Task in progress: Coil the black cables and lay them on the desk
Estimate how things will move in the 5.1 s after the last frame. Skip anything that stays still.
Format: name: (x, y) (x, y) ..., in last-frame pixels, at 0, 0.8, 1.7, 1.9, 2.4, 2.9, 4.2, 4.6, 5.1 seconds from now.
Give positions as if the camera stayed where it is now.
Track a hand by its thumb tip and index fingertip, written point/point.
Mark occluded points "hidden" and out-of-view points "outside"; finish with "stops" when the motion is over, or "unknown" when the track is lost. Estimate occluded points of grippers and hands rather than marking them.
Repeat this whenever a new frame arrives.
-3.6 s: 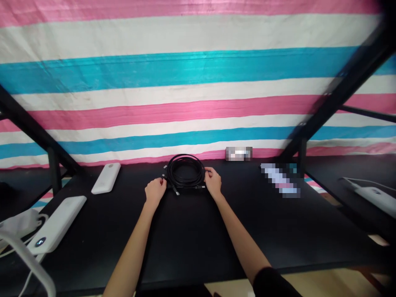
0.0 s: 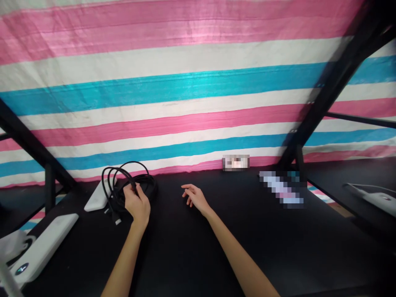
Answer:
single black cable: (119, 188) (189, 205) (187, 210) (185, 211) (182, 210) (179, 219) (179, 232) (174, 231) (166, 224)
left hand: (138, 186)/(138, 183) (191, 209)/(187, 216) (195, 214)/(192, 218) (196, 215)/(193, 219) (196, 215)/(192, 221) (174, 197)/(175, 190) (164, 210)/(164, 207) (156, 208)/(155, 199) (148, 201)/(153, 199)
right hand: (186, 190)/(182, 188) (201, 179)/(196, 178) (195, 183)/(192, 179) (194, 185)/(192, 180) (190, 187)/(190, 181) (185, 193)/(187, 191) (182, 203)/(180, 207) (183, 197)/(187, 209) (188, 189)/(183, 192)

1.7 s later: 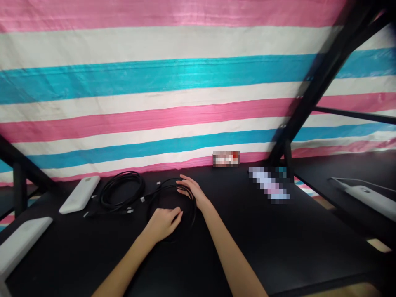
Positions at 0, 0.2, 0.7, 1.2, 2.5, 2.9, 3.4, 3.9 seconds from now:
single black cable: (173, 208) (170, 209) (167, 209) (164, 218) (160, 233) (156, 232) (147, 224) (161, 191)
left hand: (180, 213)/(178, 217) (181, 214)/(179, 218) (181, 213)/(177, 220) (159, 195)/(160, 188) (145, 210)/(146, 207) (138, 208)/(137, 198) (127, 201)/(135, 199) (97, 194)/(105, 196)
right hand: (182, 180)/(180, 176) (181, 182)/(179, 177) (177, 184)/(177, 178) (171, 190)/(173, 189) (163, 202)/(163, 206) (165, 195)/(171, 208) (172, 187)/(167, 190) (207, 169)/(204, 164)

